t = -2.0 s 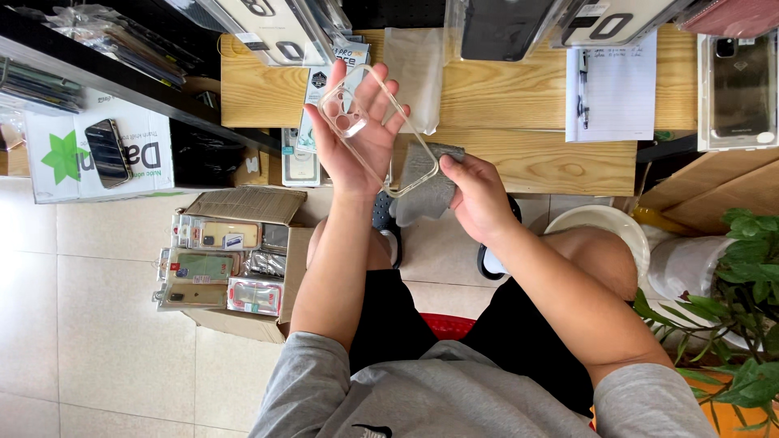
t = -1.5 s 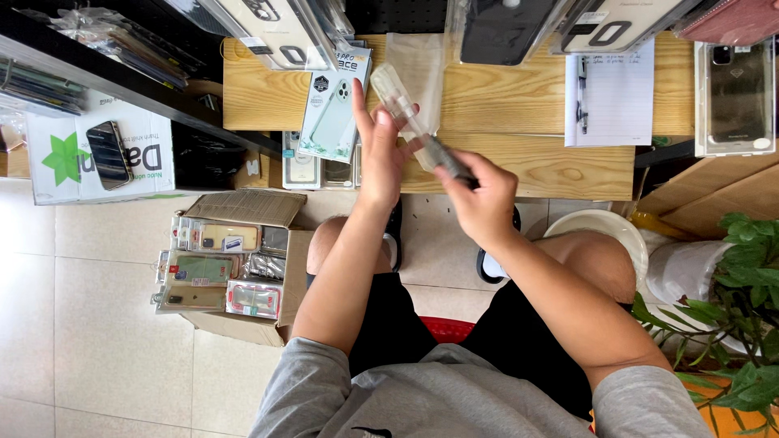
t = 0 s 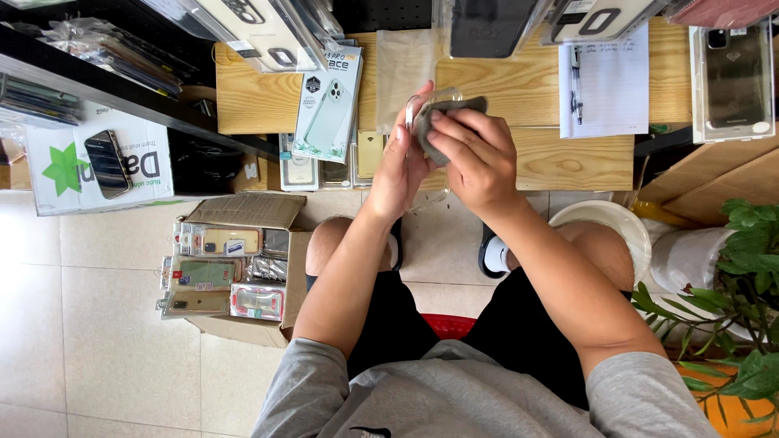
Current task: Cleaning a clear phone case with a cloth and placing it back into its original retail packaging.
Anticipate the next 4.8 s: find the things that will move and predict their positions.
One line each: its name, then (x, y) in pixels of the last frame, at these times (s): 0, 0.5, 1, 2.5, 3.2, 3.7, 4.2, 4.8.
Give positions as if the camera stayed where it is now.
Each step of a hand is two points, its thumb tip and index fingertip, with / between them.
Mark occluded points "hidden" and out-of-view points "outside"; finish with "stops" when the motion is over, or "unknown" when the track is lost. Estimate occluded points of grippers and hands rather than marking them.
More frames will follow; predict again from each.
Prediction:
clear phone case: (428, 128) (423, 139) (399, 135) (432, 129) (432, 136) (402, 122) (391, 121) (390, 125)
gray cleaning cloth: (441, 125) (441, 130) (414, 168) (442, 118) (450, 147) (424, 170) (425, 167) (403, 155)
left hand: (401, 128)/(424, 92) (396, 122)/(427, 92) (361, 110)/(395, 73) (415, 130)/(426, 84) (423, 132)/(428, 88) (387, 115)/(392, 70) (370, 110)/(372, 65) (374, 135)/(368, 83)
right hand: (446, 134)/(425, 136) (425, 153)/(407, 147) (401, 199)/(387, 197) (451, 121)/(454, 97) (462, 119)/(452, 107) (426, 155)/(414, 149) (431, 154)/(429, 144) (418, 167)/(406, 145)

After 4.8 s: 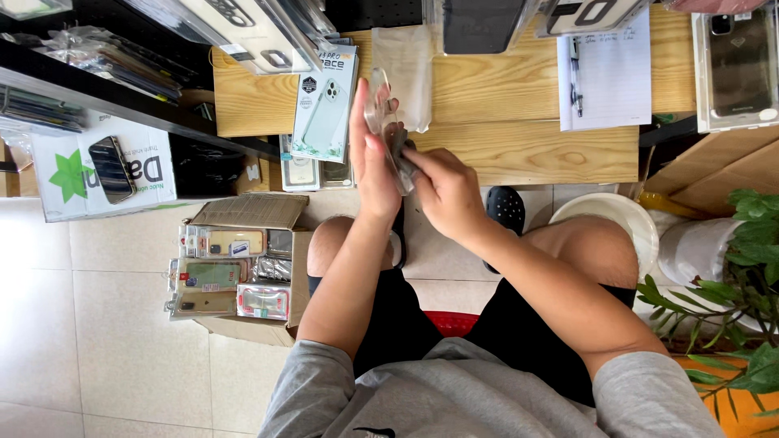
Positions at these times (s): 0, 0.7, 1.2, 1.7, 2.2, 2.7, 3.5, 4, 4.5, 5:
clear phone case: (387, 127) (397, 131) (397, 126) (430, 128) (420, 132) (417, 137) (425, 136) (440, 141) (417, 127) (421, 137)
gray cleaning cloth: (402, 156) (415, 165) (415, 192) (446, 104) (429, 122) (429, 117) (434, 119) (453, 126) (435, 143) (437, 175)
left hand: (371, 138)/(364, 85) (382, 149)/(377, 93) (382, 158)/(383, 97) (410, 138)/(414, 90) (395, 147)/(400, 97) (391, 138)/(405, 95) (411, 131)/(421, 93) (437, 153)/(435, 102) (400, 141)/(395, 88) (405, 165)/(405, 104)
right hand: (417, 168)/(404, 146) (426, 159)/(414, 150) (422, 175)/(415, 177) (457, 117)/(458, 99) (435, 138)/(429, 119) (437, 139)/(427, 121) (444, 129)/(431, 109) (453, 138)/(441, 119) (439, 155)/(427, 136) (440, 158)/(432, 163)

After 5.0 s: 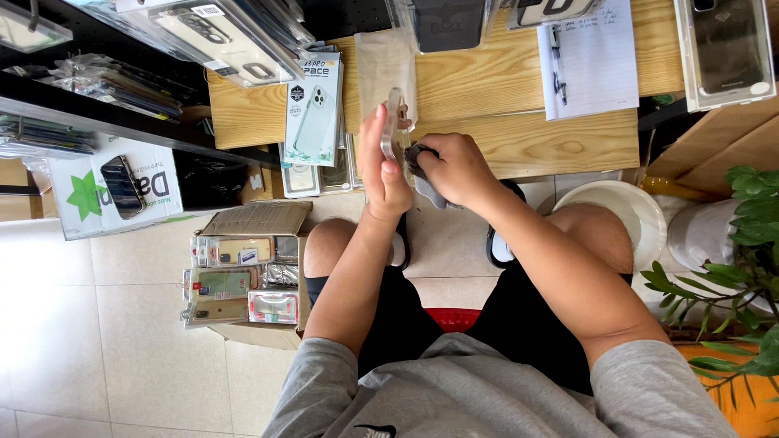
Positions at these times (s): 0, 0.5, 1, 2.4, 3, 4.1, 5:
clear phone case: (394, 136) (394, 142) (419, 128) (345, 140) (357, 123) (404, 126) (378, 133)
gray cleaning cloth: (422, 173) (439, 198) (424, 92) (405, 163) (428, 146) (444, 114) (428, 128)
left hand: (380, 165)/(377, 105) (378, 181)/(379, 116) (380, 127)/(400, 97) (326, 183)/(311, 107) (378, 154)/(317, 93) (378, 143)/(427, 111) (373, 119)/(349, 76)
right hand: (424, 156)/(416, 161) (422, 175)/(419, 182) (440, 109)/(438, 80) (413, 148)/(404, 140) (442, 135)/(441, 141) (451, 120)/(445, 93) (433, 129)/(428, 117)

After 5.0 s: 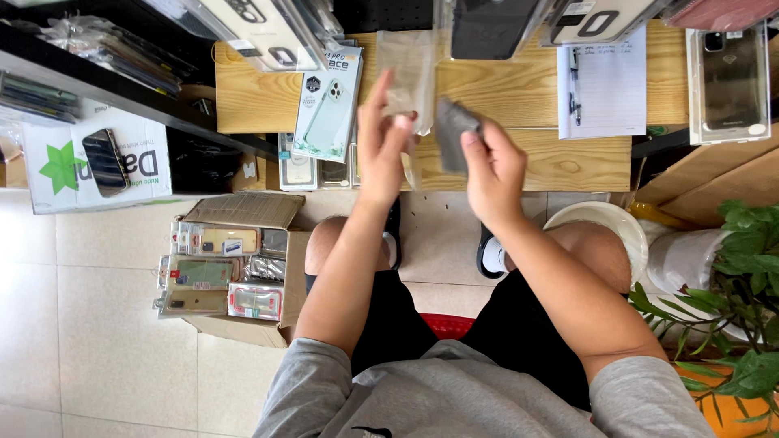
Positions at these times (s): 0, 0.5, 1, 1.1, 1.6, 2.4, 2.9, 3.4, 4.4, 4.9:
clear phone case: (404, 134) (404, 138) (400, 137) (406, 137) (355, 129) (408, 136) (387, 137) (399, 150) (408, 151) (434, 131)
gray cleaning cloth: (455, 134) (409, 149) (418, 144) (416, 145) (409, 166) (432, 155) (475, 155) (501, 99) (512, 90) (512, 90)
left hand: (403, 119)/(380, 73) (397, 114)/(401, 89) (380, 104)/(379, 85) (397, 110)/(387, 88) (307, 99)/(314, 95) (363, 108)/(406, 77) (335, 112)/(378, 69) (351, 112)/(408, 86) (353, 111)/(413, 74) (406, 113)/(391, 78)
right hand: (461, 135)/(455, 123) (419, 166)/(404, 149) (430, 162)/(415, 142) (428, 160)/(412, 141) (428, 176)/(408, 167) (411, 183)/(402, 174) (487, 128)/(474, 124) (512, 87)/(529, 60) (500, 118)/(476, 107) (440, 141)/(426, 115)

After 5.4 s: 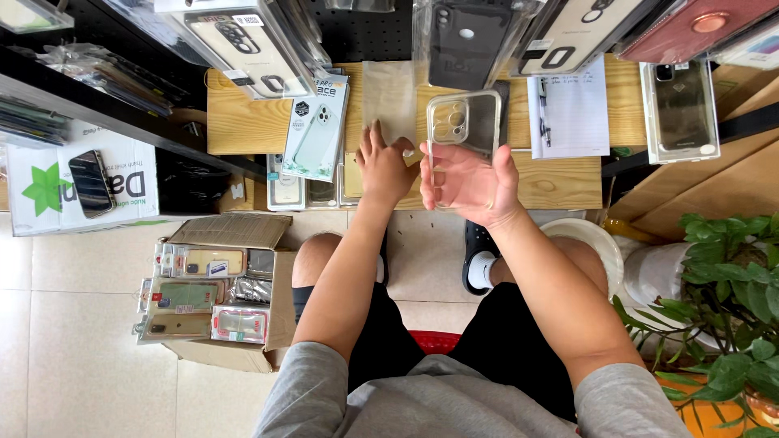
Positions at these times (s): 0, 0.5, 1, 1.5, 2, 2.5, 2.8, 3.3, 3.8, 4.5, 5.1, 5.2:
clear phone case: (463, 146) (466, 143) (469, 143) (492, 134) (475, 138) (467, 131) (459, 132) (470, 138) (480, 140) (469, 139) (456, 146) (466, 141)
translucent plastic sleeve: (388, 107) (376, 109) (386, 120) (424, 136) (428, 162) (391, 161) (400, 151) (409, 153) (408, 158) stops
left hand: (421, 166)/(412, 148) (396, 162)/(398, 133) (397, 149)/(397, 123) (406, 159)/(416, 143) (419, 199)/(429, 181) (394, 140)/(372, 110) (406, 144)/(388, 118) (413, 149)/(399, 133) (412, 150)/(402, 134) (413, 149)/(402, 135) stops
right hand: (513, 149)/(426, 149) (512, 133)/(427, 136) (512, 120)/(441, 133) (517, 121)/(462, 117) (482, 123)/(453, 140) (442, 184)/(452, 131) (429, 175)/(463, 120) (443, 168)/(457, 119) (509, 146)/(442, 134) (512, 129)/(442, 113) (446, 189)/(461, 113) (456, 182)/(471, 101)

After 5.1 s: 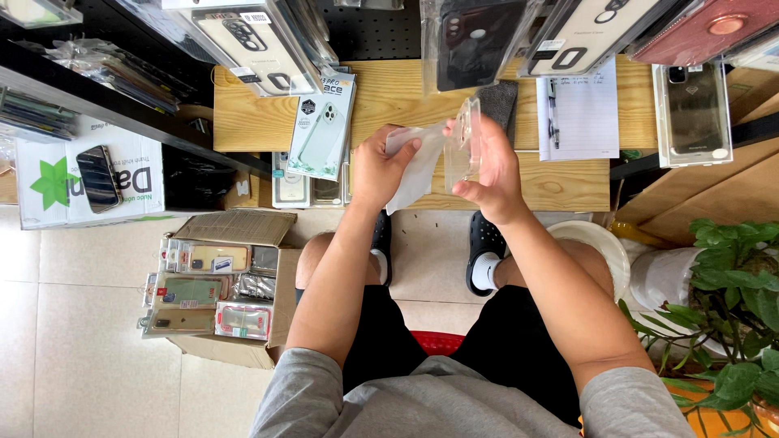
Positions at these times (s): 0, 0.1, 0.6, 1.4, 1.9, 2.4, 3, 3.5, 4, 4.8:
clear phone case: (463, 146) (472, 141) (517, 131) (519, 130) (540, 119) (507, 138) (497, 146) (504, 140) stops
translucent plastic sleeve: (415, 163) (415, 163) (417, 163) (419, 163) (440, 165) (448, 196) (448, 192) (450, 207) (466, 205) (465, 194)
left hand: (416, 143)/(409, 135) (416, 143)/(411, 137) (418, 147)/(413, 142) (421, 148)/(414, 144) (431, 164)/(430, 150) (443, 192)/(449, 169) (445, 193)/(450, 170) (455, 196)/(454, 179) (462, 191)/(465, 191) (460, 178)/(464, 176)
right hand: (451, 189)/(467, 112) (462, 183)/(479, 100) (573, 122)/(510, 92) (570, 117)/(505, 87) (572, 120)/(570, 58) (538, 135)/(512, 104) (523, 151)/(487, 106) (539, 149)/(498, 92) (541, 132)/(495, 90) (546, 133)/(500, 95)

